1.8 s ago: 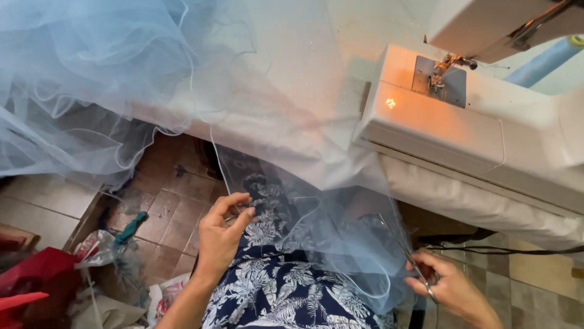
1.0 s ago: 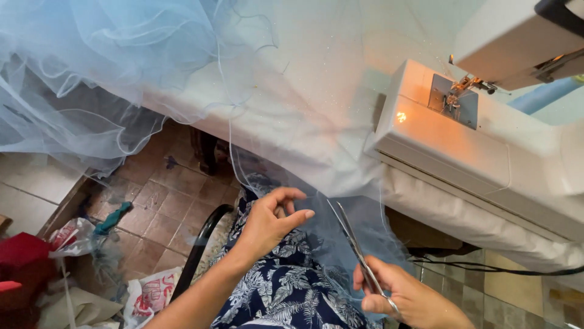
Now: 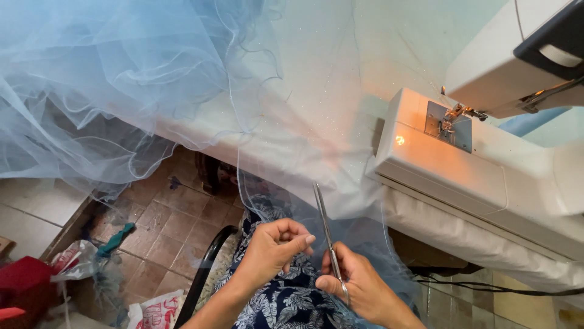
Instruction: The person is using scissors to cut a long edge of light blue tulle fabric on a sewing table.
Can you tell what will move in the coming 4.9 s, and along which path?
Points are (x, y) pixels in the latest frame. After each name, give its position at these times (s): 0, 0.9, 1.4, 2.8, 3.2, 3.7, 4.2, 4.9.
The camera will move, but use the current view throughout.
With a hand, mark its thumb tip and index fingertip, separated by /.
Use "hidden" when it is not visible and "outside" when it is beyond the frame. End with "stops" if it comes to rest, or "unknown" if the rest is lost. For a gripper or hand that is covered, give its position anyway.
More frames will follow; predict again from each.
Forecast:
metal scissors: (329, 242) (323, 212) (321, 204) (323, 193) (319, 190) (318, 182) (309, 180) (300, 154)
light blue tulle fabric: (178, 73) (166, 64) (156, 58) (129, 24) (130, 30) (145, 18) (162, 6) outside
left hand: (312, 237)/(309, 242) (313, 243)/(309, 249) (305, 239)/(299, 213) (268, 65)/(260, 25) (266, 91)/(281, 85) (298, 88)/(286, 55) (285, 119)/(278, 73) (280, 129)/(282, 80)
right hand: (316, 277)/(324, 271) (310, 252)/(325, 247) (306, 240)/(326, 237) (308, 235)/(327, 231) (305, 232)/(318, 223) (302, 224)/(313, 214) (291, 220)/(311, 215) (281, 192)/(300, 191)

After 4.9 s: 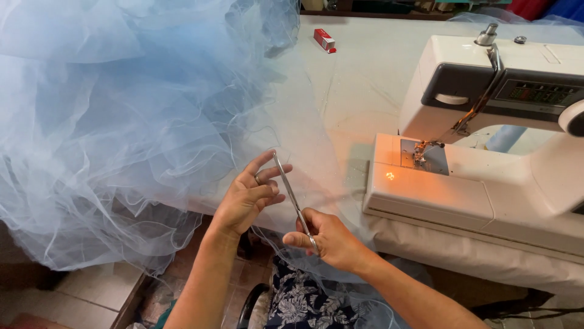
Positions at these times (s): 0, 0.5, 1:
metal scissors: (296, 205) (287, 192) (282, 174)
left hand: (277, 188)/(274, 152) (271, 196)/(273, 152) (270, 199)/(274, 155)
right hand: (283, 237)/(303, 235) (274, 225)/(292, 224) (269, 205)/(284, 205)

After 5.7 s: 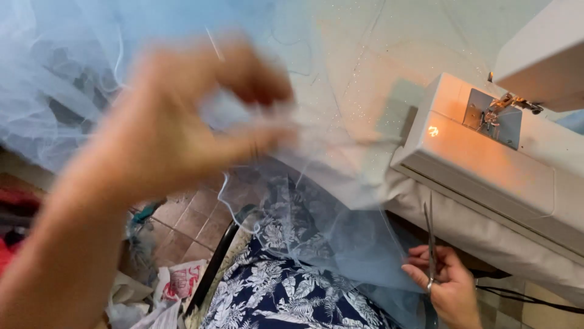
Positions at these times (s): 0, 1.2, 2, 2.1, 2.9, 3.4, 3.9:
metal scissors: (432, 247) (466, 267) (306, 229) (304, 223) (287, 202) (270, 180) (245, 144)
light blue tulle fabric: (237, 114) (179, 83) (158, 64) (154, 65) (127, 33) (115, 13) outside
left hand: (298, 206)/(301, 179) (284, 191)/(280, 190) (282, 204)/(279, 209) (281, 204)/(279, 210) (277, 209)/(272, 217) (275, 207)/(274, 209) (277, 201)/(276, 204)
right hand: (408, 269)/(423, 259) (458, 296)/(442, 292) (301, 279)/(310, 258) (296, 272)/(307, 255) (278, 250)/(301, 237) (257, 227)/(284, 218) (229, 192)/(262, 186)

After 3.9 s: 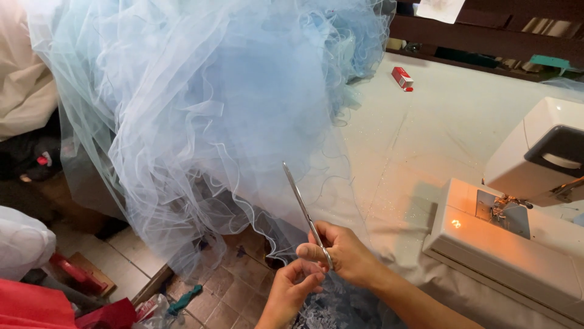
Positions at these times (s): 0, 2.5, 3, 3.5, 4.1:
metal scissors: (308, 218) (268, 103) (264, 86) (320, 121) (358, 180)
light blue tulle fabric: (233, 133) hidden hidden (225, 98) (253, 168)
right hand: (297, 249)/(316, 250) (249, 110)/(267, 131) (243, 93)/(263, 116) (314, 147)/(319, 157) (341, 210)/(357, 202)

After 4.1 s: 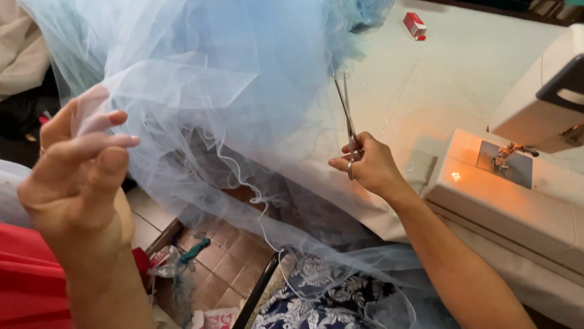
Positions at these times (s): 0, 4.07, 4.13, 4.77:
metal scissors: (350, 131) hidden outside outside
light blue tulle fabric: (224, 105) hidden (305, 129) (276, 136)

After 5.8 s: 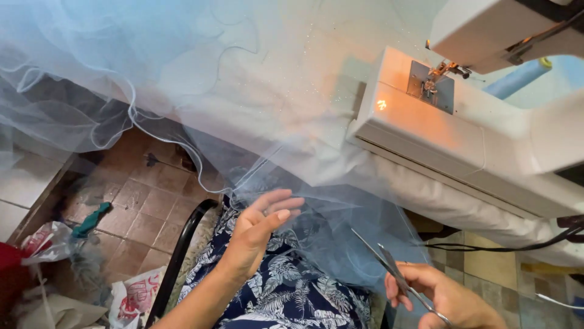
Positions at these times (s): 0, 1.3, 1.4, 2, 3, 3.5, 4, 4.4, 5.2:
metal scissors: (398, 276) (336, 231) (335, 233) (315, 200) (349, 184) (322, 225) (334, 251) (317, 231) (298, 211)
light blue tulle fabric: (169, 59) (120, 74) (112, 74) (99, 64) (111, 66) (131, 56) (127, 54) (111, 49) (66, 16)
left hand: (286, 213)/(290, 195) (288, 239)/(282, 224) (275, 233)/(275, 195) (271, 200)/(239, 160) (248, 192)/(240, 190) (267, 189)/(266, 169) (256, 178)/(252, 183) (249, 179)/(250, 181) (263, 192)/(263, 169)
right hand: (429, 320)/(395, 301) (335, 269)/(337, 252) (331, 272)/(337, 252) (296, 231)/(308, 224) (313, 226)/(328, 222) (314, 289)/(314, 262) (345, 298)/(343, 285) (324, 272)/(322, 263) (295, 254)/(314, 242)

